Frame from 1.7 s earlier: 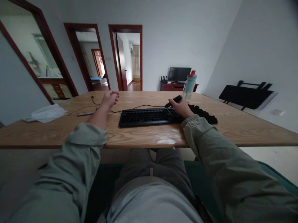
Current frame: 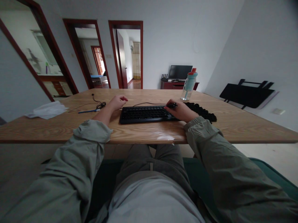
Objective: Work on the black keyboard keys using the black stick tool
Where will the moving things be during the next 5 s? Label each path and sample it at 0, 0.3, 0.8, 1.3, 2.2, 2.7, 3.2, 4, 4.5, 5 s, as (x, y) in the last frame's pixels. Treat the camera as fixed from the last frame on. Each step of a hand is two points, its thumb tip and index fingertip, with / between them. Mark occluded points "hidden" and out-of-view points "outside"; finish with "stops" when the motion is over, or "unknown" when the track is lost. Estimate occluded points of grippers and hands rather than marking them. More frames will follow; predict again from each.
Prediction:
black stick tool: (172, 105) (175, 104) (171, 101) (167, 95) (166, 95) (172, 96) (160, 98) (136, 102) stops
left hand: (126, 102)/(128, 102) (125, 102)/(128, 102) (126, 103)/(129, 103) (126, 103)/(129, 103) (135, 106)/(136, 106) (135, 106)/(136, 107) (124, 105)/(124, 105) (125, 113)/(125, 110) (124, 113)/(122, 108) unknown
right hand: (165, 108)/(167, 107) (167, 106)/(169, 107) (165, 103)/(168, 104) (162, 96)/(162, 98) (161, 93)/(159, 97) (170, 89)/(168, 96) unknown

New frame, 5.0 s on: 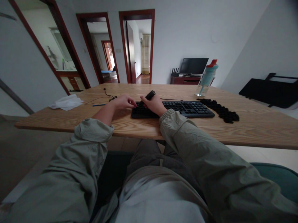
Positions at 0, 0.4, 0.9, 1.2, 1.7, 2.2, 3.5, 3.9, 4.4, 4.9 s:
black stick tool: (148, 97) (146, 100) (147, 99) (148, 97) (142, 92) (139, 91) (141, 92) (138, 91) stops
right hand: (140, 97)/(144, 103) (139, 101)/(143, 104) (140, 101)/(143, 103) (141, 102)/(143, 101) (139, 102)/(139, 99) (136, 101)/(136, 100) (138, 87)/(140, 91) (134, 88)/(136, 91) (133, 91)/(133, 93) (137, 94)/(135, 94)

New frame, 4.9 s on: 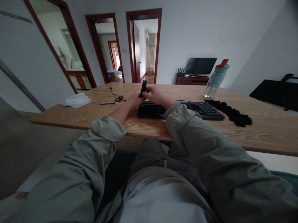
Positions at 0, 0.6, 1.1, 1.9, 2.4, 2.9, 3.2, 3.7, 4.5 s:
black stick tool: (143, 90) (141, 92) (140, 91) (139, 91) (135, 89) (124, 84) (127, 84) (132, 87) (133, 89)
black keycap: hidden hidden hidden hidden hidden hidden (164, 100) (276, 114) (258, 131)
left hand: (147, 96)/(147, 98) (144, 95)/(143, 98) (143, 94)/(142, 98) (142, 93)/(141, 97) (140, 90)/(140, 95) (129, 86)/(129, 87) (131, 88)/(131, 88) (135, 90)/(134, 90) (137, 92)/(136, 92)
right hand: (144, 93)/(142, 94) (148, 106)/(146, 106) (145, 107)/(144, 105) (144, 106)/(143, 105) (143, 106)/(143, 104) (142, 108)/(140, 105) (161, 104)/(156, 101) (278, 114)/(275, 111) (262, 129)/(256, 127)

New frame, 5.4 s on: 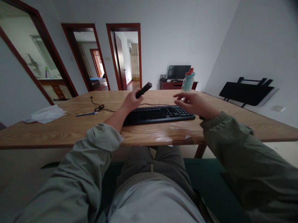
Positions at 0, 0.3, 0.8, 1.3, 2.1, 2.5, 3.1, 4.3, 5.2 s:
black stick tool: (142, 91) (159, 96) (171, 98) stops
left hand: (142, 97)/(144, 95) (146, 105)/(148, 99) (126, 109)/(127, 108) unknown
right hand: (175, 103)/(173, 99) (153, 98)/(153, 99) (165, 98)/(166, 103) (164, 98)/(165, 103) (165, 98)/(165, 103) (164, 98)/(165, 103) (164, 96)/(165, 102) (163, 97)/(164, 101) (165, 99)/(165, 103)

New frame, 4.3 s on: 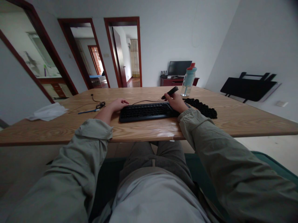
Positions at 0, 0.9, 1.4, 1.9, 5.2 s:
black stick tool: (170, 93) (171, 93) (169, 94) (170, 99) (179, 91)
left hand: (128, 106)/(128, 106) (158, 105)/(160, 105) (159, 105)/(159, 106) (154, 105)/(154, 103) (129, 99)/(129, 101)
right hand: (164, 93)/(164, 97) (165, 95)/(165, 99) (164, 97)/(165, 100) (165, 103)/(166, 103) (171, 90)/(172, 97)

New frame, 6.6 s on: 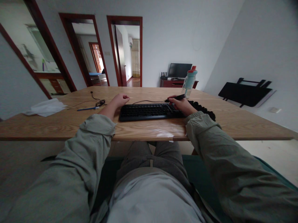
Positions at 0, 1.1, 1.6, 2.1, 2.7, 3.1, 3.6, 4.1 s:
right hand: (169, 99)/(168, 99) (168, 103)/(168, 104) (168, 103)/(168, 104) (166, 102)/(169, 101) (169, 106)/(166, 103) (167, 101)/(166, 100) stops

